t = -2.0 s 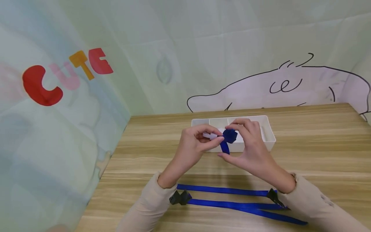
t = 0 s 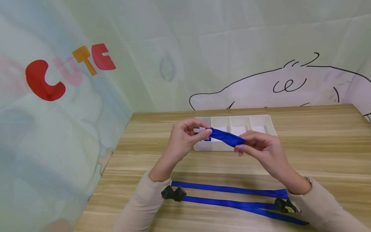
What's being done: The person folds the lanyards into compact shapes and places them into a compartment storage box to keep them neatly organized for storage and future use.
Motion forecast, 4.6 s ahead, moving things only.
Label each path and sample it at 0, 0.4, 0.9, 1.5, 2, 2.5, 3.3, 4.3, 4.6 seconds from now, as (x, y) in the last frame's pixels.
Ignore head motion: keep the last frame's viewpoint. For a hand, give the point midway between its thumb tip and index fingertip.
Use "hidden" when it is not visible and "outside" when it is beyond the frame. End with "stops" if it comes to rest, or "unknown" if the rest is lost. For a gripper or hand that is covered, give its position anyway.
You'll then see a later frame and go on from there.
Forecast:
blue lanyard with white clip: (225, 137) (226, 139) (226, 137) (225, 132) (227, 131) (228, 130) (226, 130) (234, 134) (236, 129)
left hand: (203, 130) (204, 130) (204, 130) (205, 128) (209, 128) (212, 126) (208, 125) (221, 133) (224, 133)
right hand: (230, 144) (233, 147) (234, 144) (236, 136) (234, 135) (234, 136) (229, 135) stops

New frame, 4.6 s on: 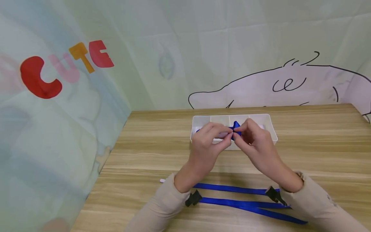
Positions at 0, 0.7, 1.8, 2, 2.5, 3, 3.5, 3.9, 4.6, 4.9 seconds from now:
blue lanyard with white clip: (235, 128) (231, 126) (232, 138) (232, 139) (235, 138) (230, 133) (231, 134) (227, 134) (223, 134) (216, 131)
left hand: (224, 133) (223, 131) (222, 139) (222, 136) (222, 136) (221, 132) (223, 133) (219, 130) (214, 129) (207, 127)
right hand: (226, 134) (226, 132) (228, 144) (228, 142) (228, 138) (226, 132) (227, 133) (223, 134) (230, 126) (239, 123)

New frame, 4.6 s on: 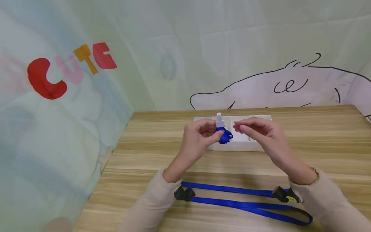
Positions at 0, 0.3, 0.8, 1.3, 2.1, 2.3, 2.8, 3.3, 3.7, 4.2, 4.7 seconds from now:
blue lanyard with white clip: (224, 134) (217, 132) (219, 134) (218, 130) (216, 125) (215, 124) (218, 124) (221, 126) (221, 128) (222, 131) (224, 134)
left hand: (215, 130) (208, 128) (209, 131) (209, 126) (208, 121) (207, 120) (209, 120) (213, 123) (214, 124) (215, 127) (216, 130)
right hand: (231, 126) (240, 124) (253, 118) (258, 112) (261, 116) (261, 119) (262, 121) stops

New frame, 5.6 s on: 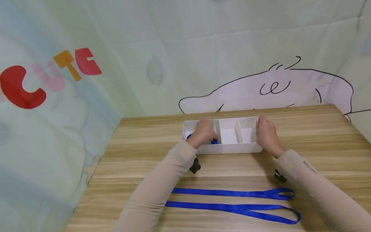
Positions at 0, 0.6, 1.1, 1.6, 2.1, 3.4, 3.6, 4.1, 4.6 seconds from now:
left hand: (207, 135) (207, 132) (203, 128) (196, 128) (193, 130) (173, 157) (172, 162) (161, 179) (157, 187)
right hand: (250, 124) (250, 123) (250, 123) (250, 123) (250, 124) (260, 148) (263, 159) (277, 182) (280, 188)

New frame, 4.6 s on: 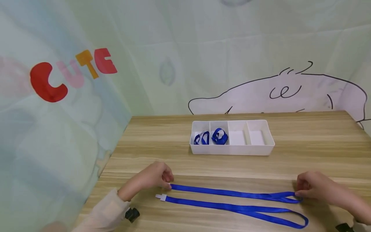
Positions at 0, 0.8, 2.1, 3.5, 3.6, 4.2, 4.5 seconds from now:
blue lanyard with white clip: (232, 193) (232, 192) (232, 185) (232, 179) (232, 179) stops
left hand: (165, 183) (163, 185) (162, 181) (162, 165) (163, 164) (166, 160) (169, 156)
right hand: (288, 191) (291, 193) (289, 183) (286, 173) (285, 172) (283, 166) (280, 164)

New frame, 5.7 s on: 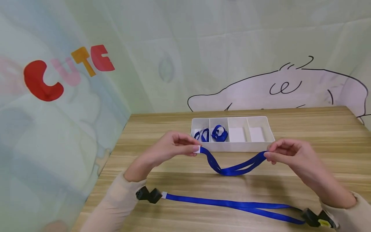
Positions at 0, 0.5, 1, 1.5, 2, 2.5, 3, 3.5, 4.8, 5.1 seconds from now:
blue lanyard with white clip: (231, 171) (228, 169) (223, 162) (220, 154) (220, 153) (221, 154) (220, 156) (216, 155) (213, 146) (209, 143)
left hand: (191, 147) (203, 145) (210, 143) (211, 141) (212, 140) (212, 144) (209, 143) (205, 139) (187, 132) (176, 131)
right hand: (259, 152) (239, 148) (220, 146) (215, 144) (214, 142) (215, 145) (216, 150) (212, 157) (220, 160) (226, 154)

